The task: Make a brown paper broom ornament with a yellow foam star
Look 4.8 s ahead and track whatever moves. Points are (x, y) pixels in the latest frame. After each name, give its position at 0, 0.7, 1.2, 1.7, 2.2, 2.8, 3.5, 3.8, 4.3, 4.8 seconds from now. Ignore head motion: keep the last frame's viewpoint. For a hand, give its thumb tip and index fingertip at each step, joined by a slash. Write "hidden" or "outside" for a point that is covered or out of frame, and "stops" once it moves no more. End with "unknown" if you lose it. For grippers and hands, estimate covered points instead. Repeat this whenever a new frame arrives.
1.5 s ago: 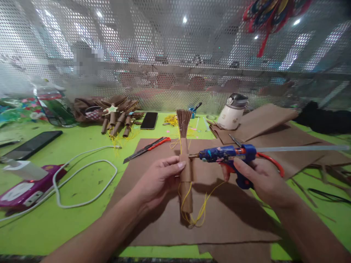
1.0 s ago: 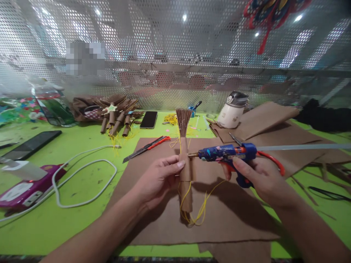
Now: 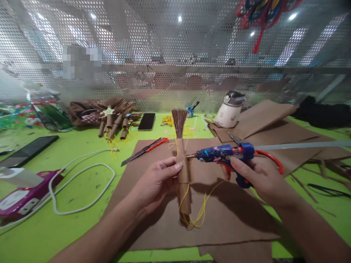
blue hot glue gun: (228, 154) (228, 155) (229, 155) (232, 155) (233, 162) (234, 160) (236, 167) (238, 164) (235, 166) (237, 167)
right hand: (230, 160)/(228, 177) (230, 161)/(228, 178) (233, 162)/(226, 176) (235, 162)/(230, 179) (237, 168)/(233, 186) (238, 170)/(233, 182) (242, 177)/(238, 190) (244, 174)/(240, 190) (240, 173)/(235, 186) (242, 178)/(241, 192)

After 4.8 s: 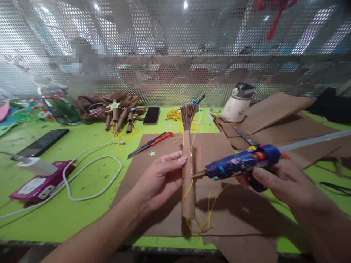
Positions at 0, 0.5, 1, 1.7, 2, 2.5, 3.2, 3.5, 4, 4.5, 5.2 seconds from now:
brown paper broom with yellow string: (188, 159) (189, 162) (190, 162) (189, 163) (191, 166) (189, 160) (190, 161) (187, 155) (194, 162) (192, 163) (195, 162)
blue hot glue gun: (245, 162) (242, 157) (241, 155) (238, 159) (240, 148) (236, 138) (224, 148) stops
left hand: (190, 163)/(194, 154) (191, 163)/(198, 155) (191, 163)/(199, 154) (191, 164)/(198, 156) (194, 168)/(203, 158) (192, 164)/(195, 159) (197, 166)/(198, 164) (192, 162)/(200, 155) (196, 167)/(204, 163) (198, 166)/(205, 167) (212, 179)/(211, 175)
right hand: (250, 172)/(247, 186) (248, 166)/(241, 178) (247, 165)/(238, 176) (246, 166)/(240, 180) (247, 154)/(240, 171) (234, 144)/(232, 149) (226, 142)/(222, 135) (201, 157)/(189, 154) (197, 161)/(188, 159) (196, 161)/(194, 173) (197, 164)/(193, 173)

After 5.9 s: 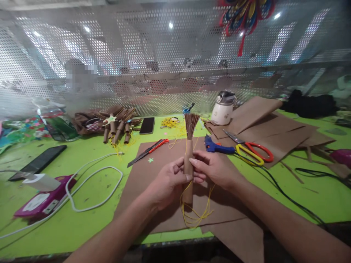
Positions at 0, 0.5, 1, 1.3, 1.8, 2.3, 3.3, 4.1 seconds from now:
brown paper broom with yellow string: (189, 159) (190, 163) (190, 162) (189, 165) (187, 167) (190, 164) (180, 156) (168, 150)
left hand: (198, 178)/(201, 160) (199, 181)/(202, 165) (198, 178)/(203, 166) (197, 178)/(202, 170) (195, 173)/(196, 172) (194, 177)/(198, 173) (185, 170)/(188, 160) (178, 168)/(176, 147)
right hand: (190, 160)/(187, 164) (189, 162)/(188, 167) (191, 158)/(192, 168) (188, 158)/(197, 170) (187, 163)/(192, 174) (187, 167)/(186, 168) (188, 163)/(184, 167) (175, 176)/(171, 171)

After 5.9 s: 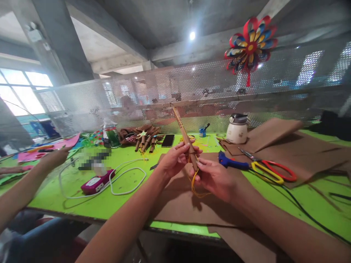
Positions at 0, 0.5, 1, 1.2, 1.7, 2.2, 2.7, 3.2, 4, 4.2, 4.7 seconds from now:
brown paper broom with yellow string: (188, 144) (183, 147) (169, 140) (178, 137) (205, 145) (202, 155) (207, 149) (213, 146) (222, 144) (225, 141) (224, 141)
left hand: (190, 146)/(194, 142) (185, 147)/(187, 143) (173, 140)/(173, 141) (183, 144)/(179, 142) (203, 163)/(201, 159) (191, 151)/(193, 151) (204, 165)/(210, 161) (206, 174)/(206, 172) (207, 179)/(205, 190) (215, 198)/(217, 209) (172, 148)/(172, 152)
right hand: (195, 164)/(192, 165) (186, 175)/(184, 177) (202, 229)/(203, 235) (200, 155)/(199, 164) (199, 153)/(195, 155) (197, 158)/(194, 157) (203, 154)/(203, 153) (208, 149)/(208, 148) (220, 139)/(222, 142) (221, 138)/(223, 142) (219, 140)/(221, 144)

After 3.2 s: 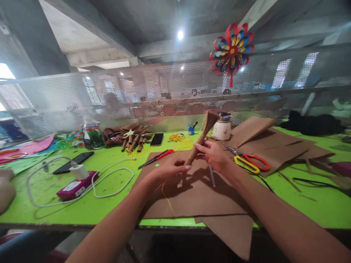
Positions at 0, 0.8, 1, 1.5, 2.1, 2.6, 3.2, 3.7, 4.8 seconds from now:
brown paper broom with yellow string: (199, 142) (208, 141) (210, 138) (210, 138) (191, 152) (176, 150) (155, 136) (172, 141) (168, 144)
left hand: (193, 170)/(193, 168) (194, 174)/(192, 185) (201, 191)/(203, 201) (160, 146)/(161, 150) (193, 167)/(197, 159) (179, 152)/(181, 151) (157, 141)/(162, 139) (175, 148)/(177, 148) (173, 147)/(172, 148)
right hand: (195, 146)/(195, 145) (206, 136)/(208, 139) (206, 135)/(209, 139) (205, 137)/(207, 140) (186, 156)/(187, 156) (186, 154)/(184, 157) (176, 169)/(178, 175) (178, 170)/(175, 159) (168, 187)/(167, 198)

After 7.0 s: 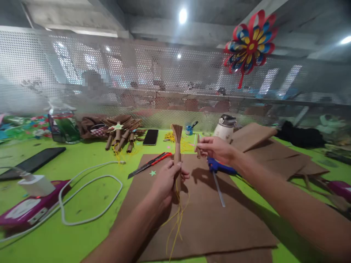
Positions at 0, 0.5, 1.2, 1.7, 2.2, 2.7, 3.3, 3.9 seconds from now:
small zigzag brown paper strip: (199, 151) (198, 157) (195, 163) stops
left hand: (183, 164)/(182, 164) (186, 164)/(186, 164) (191, 168)/(186, 161) (191, 168)/(185, 162) (191, 171)/(189, 165) (192, 173)/(190, 164) (190, 173)/(188, 165) (193, 173)/(187, 166)
right hand: (196, 145)/(199, 148) (198, 160)/(197, 153) (197, 168)/(193, 157) (193, 167)/(192, 166) (194, 168)/(191, 166) (195, 167)/(191, 165) (196, 166)/(193, 166) (196, 165)/(197, 169)

